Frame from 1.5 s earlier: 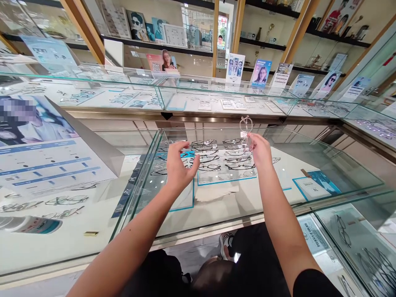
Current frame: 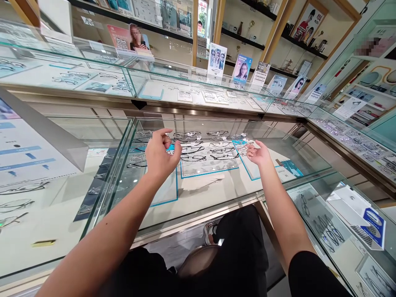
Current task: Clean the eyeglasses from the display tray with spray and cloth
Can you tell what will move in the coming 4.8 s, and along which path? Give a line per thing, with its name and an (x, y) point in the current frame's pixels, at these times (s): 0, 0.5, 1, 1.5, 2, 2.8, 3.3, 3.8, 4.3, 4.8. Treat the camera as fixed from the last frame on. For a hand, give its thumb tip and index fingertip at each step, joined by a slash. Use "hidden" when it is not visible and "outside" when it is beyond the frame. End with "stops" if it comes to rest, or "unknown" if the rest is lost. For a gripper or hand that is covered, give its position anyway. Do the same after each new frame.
thin metal-framed eyeglasses: (246, 144) (245, 138) (240, 135) (242, 131) (206, 124) (188, 146) (186, 143) stops
left hand: (177, 144)/(170, 132) (177, 144)/(170, 131) (176, 143)/(169, 132) (175, 143)/(169, 131) (177, 142)/(177, 140) (191, 146)/(189, 150) (187, 144)/(184, 147) stops
right hand: (254, 142)/(255, 144) (251, 128)/(252, 129) (244, 127)/(244, 128) (248, 121)/(248, 122) (218, 114)/(219, 116) (203, 129)/(202, 135) (188, 144)/(189, 145) stops

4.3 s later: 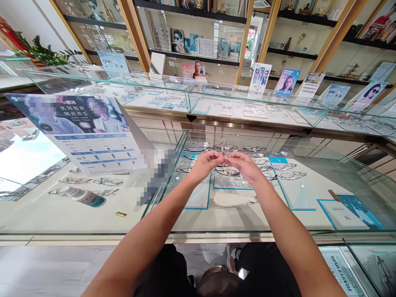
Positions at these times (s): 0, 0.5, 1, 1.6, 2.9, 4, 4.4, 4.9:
thin metal-framed eyeglasses: (225, 157) (225, 157) (225, 152) (229, 152) (230, 155) (234, 151) (247, 141) (251, 143)
left hand: (226, 159)/(222, 161) (226, 158)/(222, 161) (220, 153)/(216, 155) (209, 148)/(207, 146) (225, 162)/(229, 157) (224, 161)/(225, 159) (225, 161)/(225, 160) (199, 187)/(197, 177)
right hand: (227, 159)/(227, 160) (228, 159)/(228, 160) (233, 156)/(233, 157) (235, 157)/(237, 158) (232, 156)/(232, 157) (239, 152)/(240, 154) (247, 148)/(249, 148) (251, 151)/(251, 151)

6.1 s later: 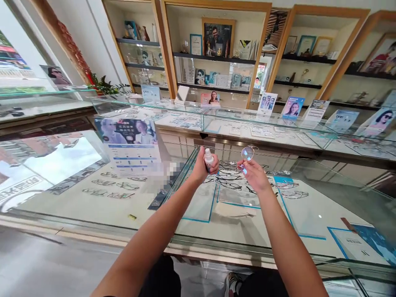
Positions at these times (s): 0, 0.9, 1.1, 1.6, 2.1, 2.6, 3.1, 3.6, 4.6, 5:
thin metal-framed eyeglasses: (246, 160) (228, 167) (226, 168) (231, 165) (237, 164) (241, 163) (240, 165) (243, 164) (248, 160) (241, 163)
small white spray bottle with teal label: (210, 161) (215, 167) (216, 168) (219, 171) (216, 168) (150, 176) (141, 181) (132, 187) stops
beige cleaning cloth: (234, 211) (234, 211) (234, 211) (234, 211) (234, 211) (234, 211) (234, 211) (234, 211) (224, 181) (219, 175)
left hand: (203, 146)/(212, 167) (217, 158)/(216, 175) (219, 159)/(217, 177) (224, 163)/(218, 180) (218, 162)/(215, 178) (158, 177)/(154, 176) unknown
right hand: (245, 164)/(246, 164) (227, 171)/(229, 174) (225, 173)/(226, 176) (230, 169)/(231, 171) (238, 164)/(238, 166) (243, 163)/(243, 164) (242, 164)/(242, 164) (244, 163)/(244, 163) (250, 159)/(250, 160) (243, 163)/(242, 165)

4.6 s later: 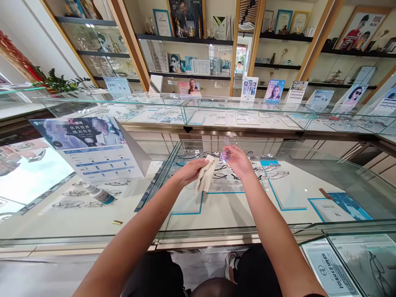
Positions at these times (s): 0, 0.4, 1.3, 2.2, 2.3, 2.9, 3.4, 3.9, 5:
thin metal-framed eyeglasses: (227, 149) (220, 153) (208, 163) (206, 165) (206, 165) (207, 164) (214, 155) (214, 155) (205, 166)
beige cleaning cloth: (207, 173) (202, 168) (200, 171) (200, 169) (200, 169) (201, 169) (207, 178) (207, 178) (201, 168)
left hand: (211, 163)/(213, 165) (200, 157)/(202, 157) (201, 159)/(206, 164) (198, 154)/(202, 157) (199, 155)/(202, 158) (201, 158)/(205, 160) (208, 164)/(213, 167) (207, 163)/(212, 167) (201, 159)/(204, 160)
right hand: (229, 148)/(229, 149) (221, 153)/(221, 155) (207, 162)/(209, 164) (205, 163)/(207, 166) (204, 164)/(207, 167) (207, 162)/(208, 165) (213, 154)/(216, 157) (214, 154)/(215, 157) (203, 166)/(205, 169)

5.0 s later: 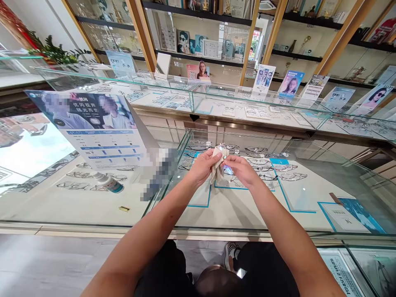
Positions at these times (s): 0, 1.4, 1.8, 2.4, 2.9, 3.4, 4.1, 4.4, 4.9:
thin metal-framed eyeglasses: (225, 162) (224, 163) (225, 161) (232, 159) (228, 163) (227, 161) (228, 162) (230, 157) (232, 148)
beige cleaning cloth: (217, 162) (216, 161) (216, 160) (227, 154) (222, 155) (223, 156) (223, 157) (220, 160) (222, 162)
left hand: (222, 153)/(222, 154) (225, 155)/(220, 155) (222, 153)/(223, 153) (230, 140)/(232, 148) (225, 142)/(225, 153) (230, 146)/(226, 152) (226, 142)/(225, 153) (221, 139)/(225, 145) unknown
right hand: (224, 162)/(224, 165) (219, 164)/(222, 169) (224, 162)/(223, 166) (232, 157)/(229, 160) (225, 161)/(223, 162) (225, 160)/(223, 161) (223, 161)/(222, 163) (231, 156)/(232, 159) (236, 161)/(238, 166)

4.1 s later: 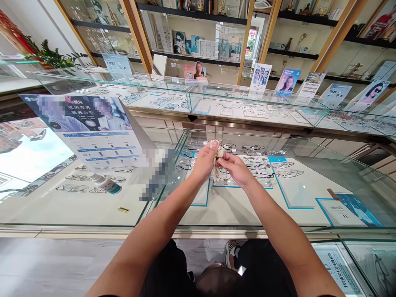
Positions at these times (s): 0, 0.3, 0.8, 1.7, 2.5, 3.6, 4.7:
thin metal-framed eyeglasses: (223, 160) (225, 156) (226, 146) (231, 147) (234, 145) (243, 152) (236, 151)
beige cleaning cloth: (217, 155) (216, 158) (217, 161) (220, 165) (223, 161) (228, 155) (228, 158)
right hand: (217, 159)/(217, 161) (225, 154)/(226, 157) (230, 159)/(232, 164) (242, 156)/(243, 162) (232, 148)/(234, 152) (245, 144)/(245, 146) (235, 149)/(235, 151)

